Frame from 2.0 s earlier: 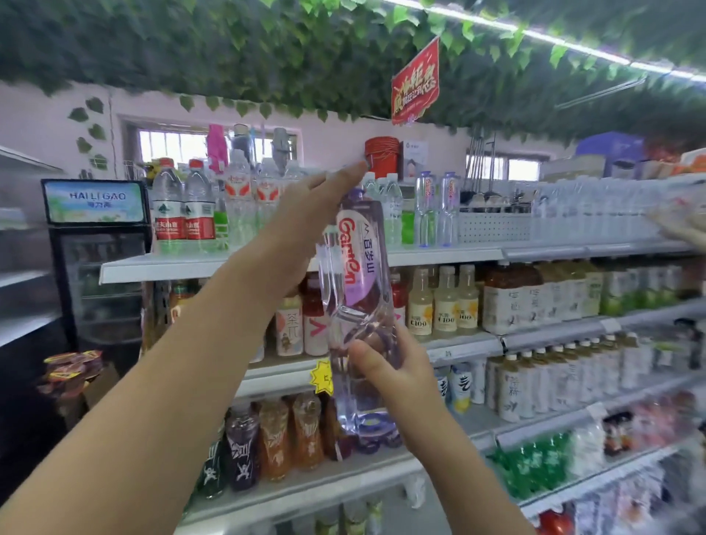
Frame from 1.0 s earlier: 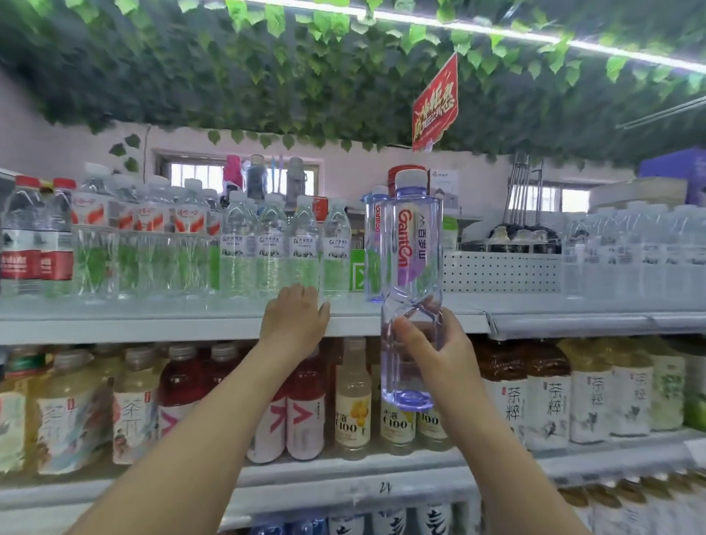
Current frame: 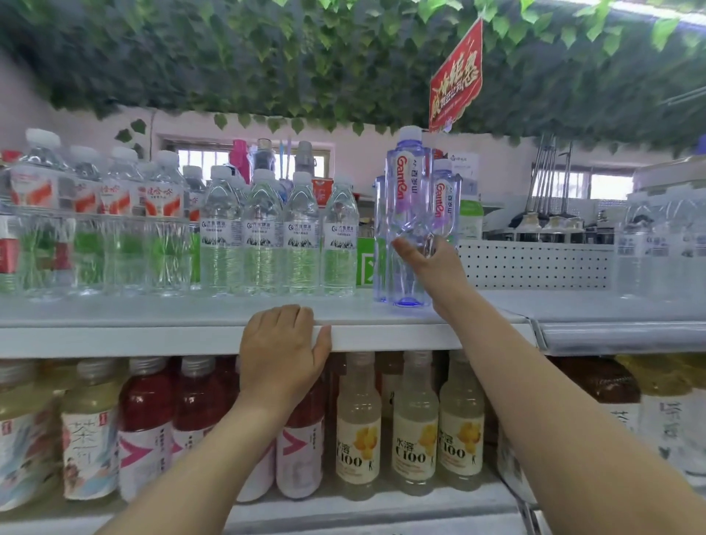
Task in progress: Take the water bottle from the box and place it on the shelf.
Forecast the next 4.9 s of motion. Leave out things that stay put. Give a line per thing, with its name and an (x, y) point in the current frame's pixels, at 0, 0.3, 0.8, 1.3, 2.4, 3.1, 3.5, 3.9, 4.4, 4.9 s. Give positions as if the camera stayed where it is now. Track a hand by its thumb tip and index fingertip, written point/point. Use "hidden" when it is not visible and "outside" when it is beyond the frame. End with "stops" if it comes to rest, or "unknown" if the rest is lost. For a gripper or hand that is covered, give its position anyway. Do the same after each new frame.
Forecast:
purple-tinted Ganten water bottle: (408, 218) (406, 227) (397, 228) stops
left hand: (318, 323)/(300, 326) (318, 322)/(300, 324) (317, 322)/(300, 325) (318, 325)/(300, 328) outside unknown
right hand: (392, 236)/(413, 239) (383, 249)/(413, 246) (374, 259)/(404, 261) (381, 265)/(411, 256) outside/(186, 487) unknown

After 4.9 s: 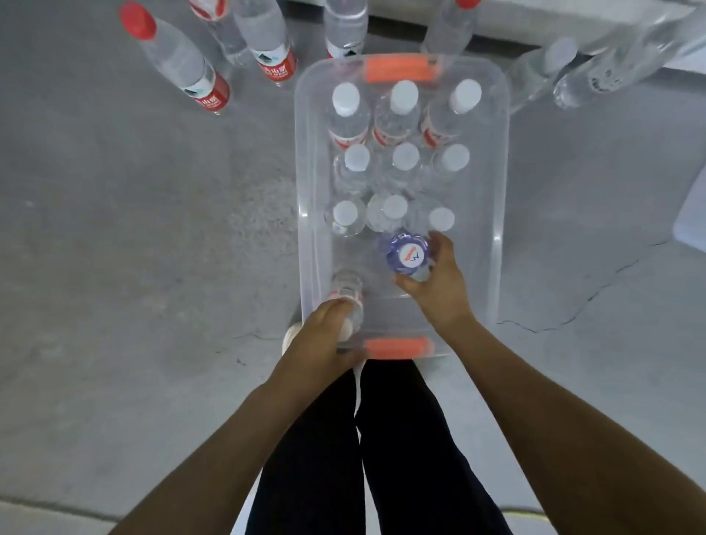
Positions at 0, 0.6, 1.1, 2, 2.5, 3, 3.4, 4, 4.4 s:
purple-tinted Ganten water bottle: (406, 253) (407, 257) (499, 279) hidden hidden hidden hidden hidden hidden
Wahaha water bottle with red-and-white label: (346, 302) (351, 293) (360, 287) hidden hidden hidden hidden hidden hidden
left hand: (370, 349)/(356, 298) (358, 304)/(355, 274) (376, 273)/(363, 218) unknown
right hand: (390, 278)/(419, 241) (393, 277)/(414, 243) (474, 301)/(506, 258) unknown

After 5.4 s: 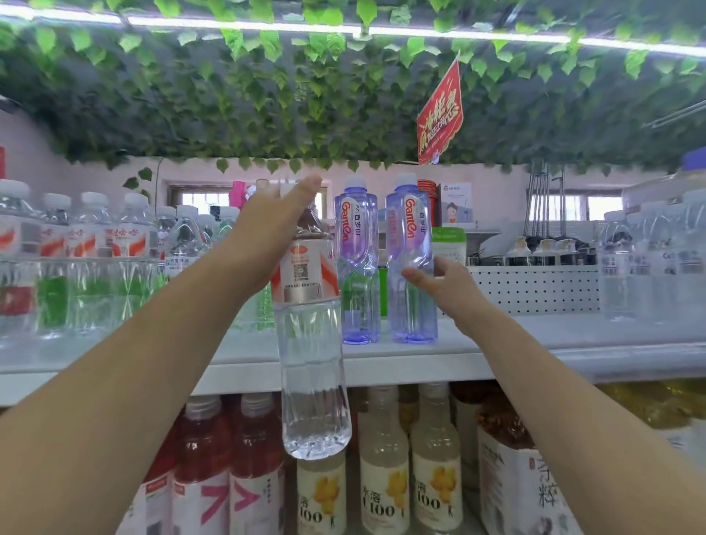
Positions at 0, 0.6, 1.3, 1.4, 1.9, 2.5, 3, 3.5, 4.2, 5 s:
Wahaha water bottle with red-and-white label: (308, 323) (269, 336) hidden hidden hidden hidden hidden outside (13, 263) (38, 262)
left hand: (315, 168)/(314, 197) (266, 150)/(268, 193) unknown
right hand: (404, 265)/(414, 260) (395, 292)/(425, 274) outside/(114, 436) outside unknown

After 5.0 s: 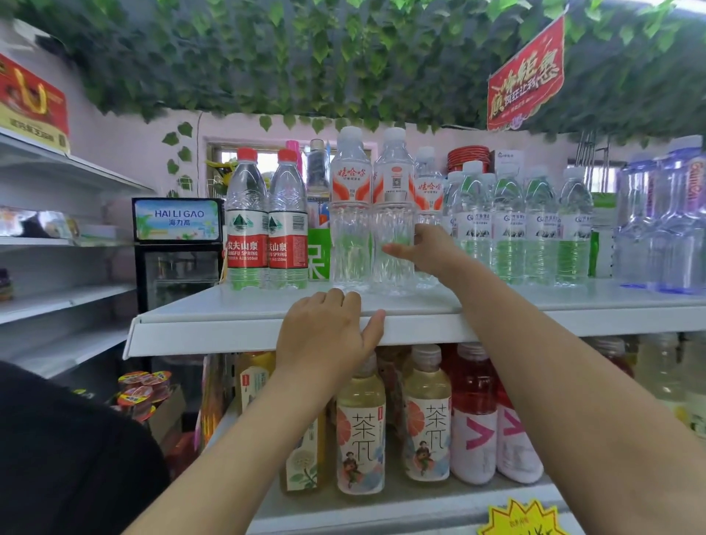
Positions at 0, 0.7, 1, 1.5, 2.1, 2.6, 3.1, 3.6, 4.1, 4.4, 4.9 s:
left hand: (377, 306)/(349, 319) (382, 304)/(356, 301) (375, 307)/(348, 319) (376, 308)/(349, 319) (380, 307)/(351, 304) (377, 306)/(353, 300) (443, 332)/(406, 343) unknown
right hand: (379, 242)/(403, 236) (391, 244)/(400, 234) (374, 242)/(407, 233) (391, 249)/(414, 246) (390, 253)/(415, 245) (407, 272)/(425, 254) (602, 338)/(576, 276) outside unknown

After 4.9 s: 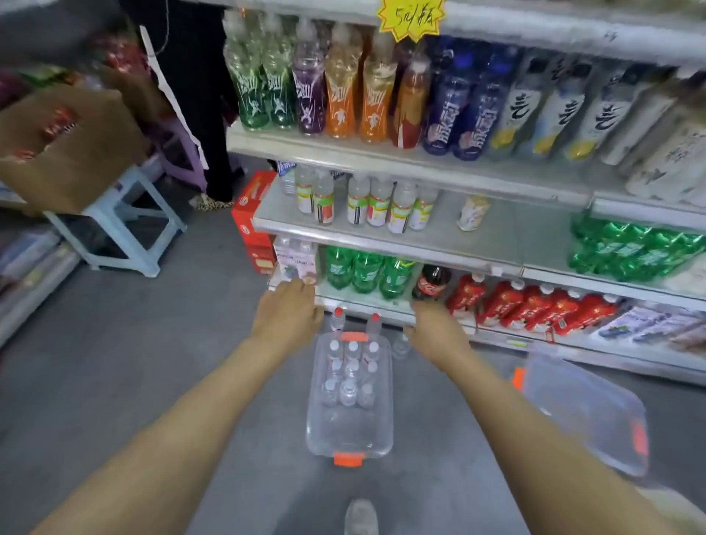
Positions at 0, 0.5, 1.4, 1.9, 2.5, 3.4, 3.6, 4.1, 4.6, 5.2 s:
clear water bottle with white mountain label: (366, 395) (366, 395) (367, 395) (365, 399) (391, 352) outside outside outside outside outside
clear water bottle with white mountain label: (349, 392) (349, 392) (351, 388) (350, 386) (356, 335) outside outside outside outside outside
left hand: (316, 302)/(307, 291) (338, 369)/(330, 364) (358, 389)/(354, 379) (354, 386)/(351, 377) (362, 325)/(355, 316) unknown
right hand: (407, 324)/(413, 312) (375, 383)/(384, 370) (360, 403)/(372, 385) (358, 407)/(369, 390) (384, 361)/(394, 344) outside unknown

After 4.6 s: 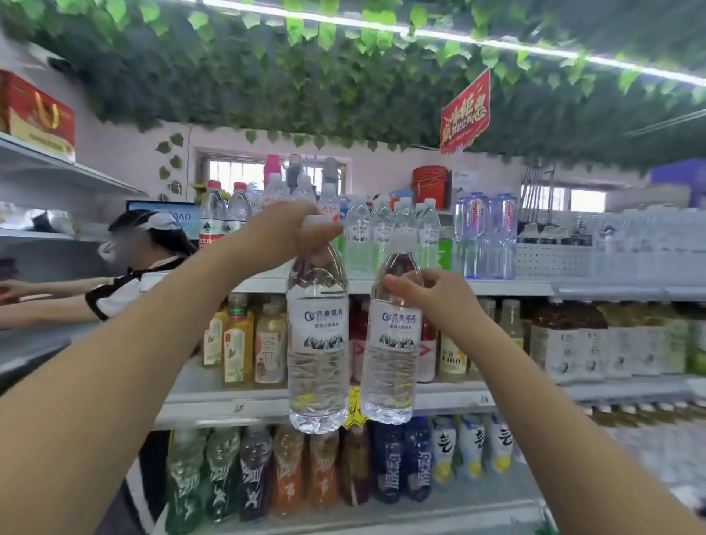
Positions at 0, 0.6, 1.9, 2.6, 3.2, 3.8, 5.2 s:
clear water bottle with white mountain label: (394, 328) (461, 290) (380, 230) (372, 234) (370, 233) hidden (375, 232)
clear water bottle with white mountain label: (318, 325) (402, 279) (363, 252) (365, 258) (366, 261) (401, 255) (419, 225)
left hand: (343, 224)/(326, 238) (415, 211)/(404, 218) (383, 191)/(372, 201) (385, 202)/(374, 209) (382, 200)/(374, 209) (410, 190)/(399, 203) (387, 270)/(374, 274)
right hand: (383, 279)/(397, 291) (447, 263)/(445, 266) (371, 202)/(380, 217) (363, 238)/(374, 245) (363, 241)/(373, 246) (413, 261)/(403, 260) (418, 223)/(420, 227)

